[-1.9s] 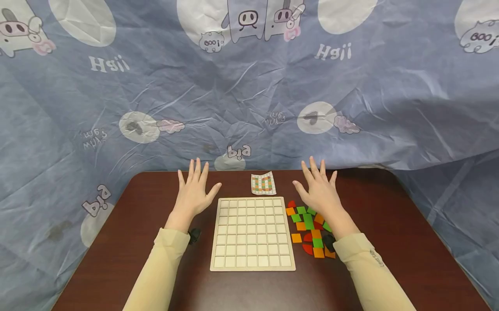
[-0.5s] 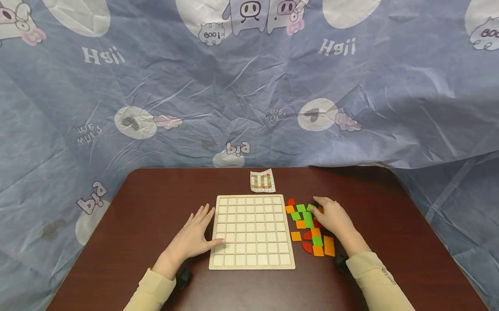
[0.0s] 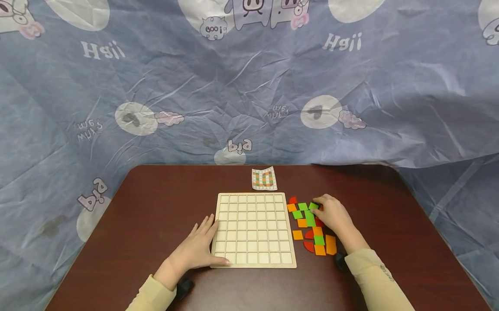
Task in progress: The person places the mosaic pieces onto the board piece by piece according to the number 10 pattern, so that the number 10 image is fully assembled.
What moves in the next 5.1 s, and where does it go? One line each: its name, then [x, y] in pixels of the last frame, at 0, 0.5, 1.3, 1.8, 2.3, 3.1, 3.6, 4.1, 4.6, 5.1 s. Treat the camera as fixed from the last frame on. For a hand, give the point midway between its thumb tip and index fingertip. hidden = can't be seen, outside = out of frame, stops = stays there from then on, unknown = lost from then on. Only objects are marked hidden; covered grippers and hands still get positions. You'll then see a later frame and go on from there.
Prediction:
green square tile: [313, 206] [313, 206] [305, 200] [250, 196] [225, 204] stops
right hand: [322, 206] [322, 206] [311, 201] [258, 197] [233, 204] [231, 205] [267, 194] [326, 202] [329, 211] [330, 212]

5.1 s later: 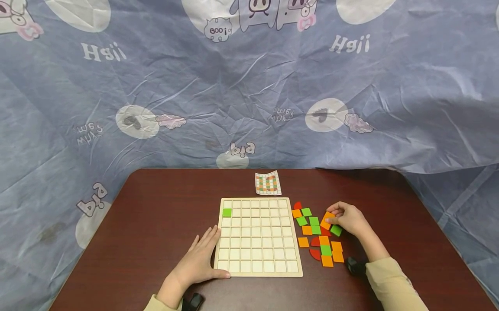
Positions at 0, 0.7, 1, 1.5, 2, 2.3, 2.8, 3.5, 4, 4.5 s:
orange square tile: [329, 217] [300, 204] [270, 205] [241, 209] [236, 212] stops
right hand: [336, 217] [308, 203] [279, 204] [249, 209] [243, 211] [243, 211] [245, 211] [294, 203] [319, 215] [321, 222]

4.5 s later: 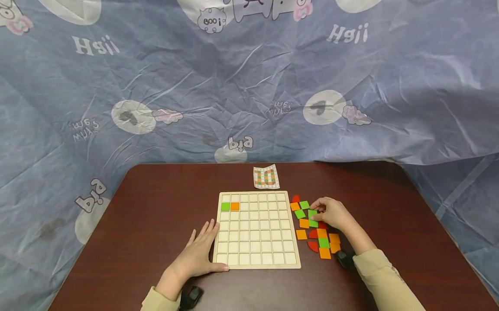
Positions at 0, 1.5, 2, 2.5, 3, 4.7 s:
green square tile: [313, 213] [235, 210] [226, 213] [224, 215] [231, 215] [233, 216]
right hand: [319, 215] [244, 211] [234, 214] [231, 214] [238, 213] [257, 204]

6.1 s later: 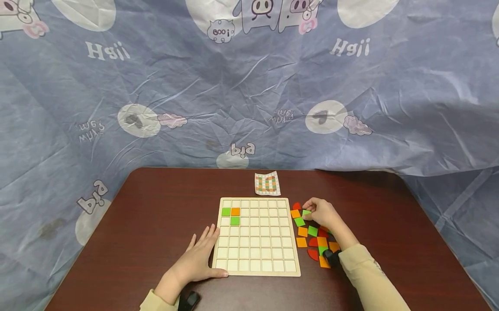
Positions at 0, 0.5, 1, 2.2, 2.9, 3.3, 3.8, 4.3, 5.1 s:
green square tile: [306, 213] [304, 208] [267, 214] [234, 229] stops
green square tile: [299, 221] [299, 221] [299, 221] [299, 221] [299, 221] [299, 221] [299, 221] [299, 221] [268, 225]
right hand: [312, 214] [310, 211] [276, 214] [241, 229] [256, 219] [289, 209] [307, 217] [308, 221] [274, 222]

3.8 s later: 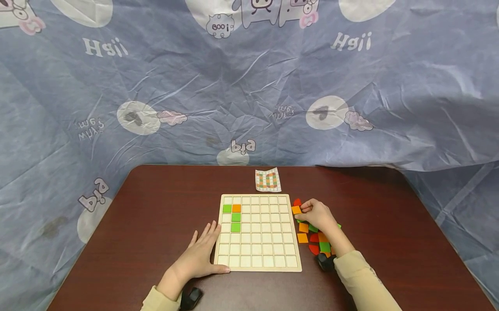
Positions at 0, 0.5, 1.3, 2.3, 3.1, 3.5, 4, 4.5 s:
green square tile: [300, 219] [300, 218] [270, 222] [234, 237] stops
right hand: [308, 214] [309, 218] [275, 219] [243, 235] [253, 230] [285, 209] [306, 209] [305, 211]

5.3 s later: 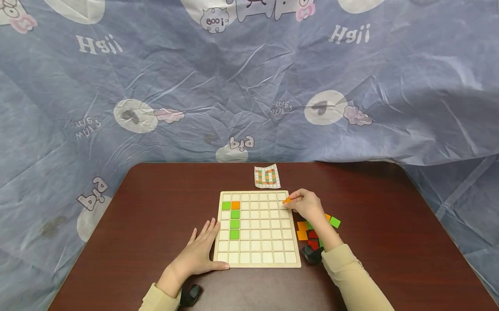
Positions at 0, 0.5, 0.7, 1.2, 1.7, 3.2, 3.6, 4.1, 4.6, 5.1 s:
orange square tile: [288, 200] [254, 218] [242, 228] [233, 242] stops
orange square tile: [327, 217] [327, 217] [327, 217] [327, 217] [327, 217] [327, 217] [324, 217] [324, 218] [313, 213] [273, 217]
right hand: [296, 203] [263, 220] [250, 230] [241, 242] [241, 244] [321, 206] [330, 216] [332, 218] [320, 215] [282, 219]

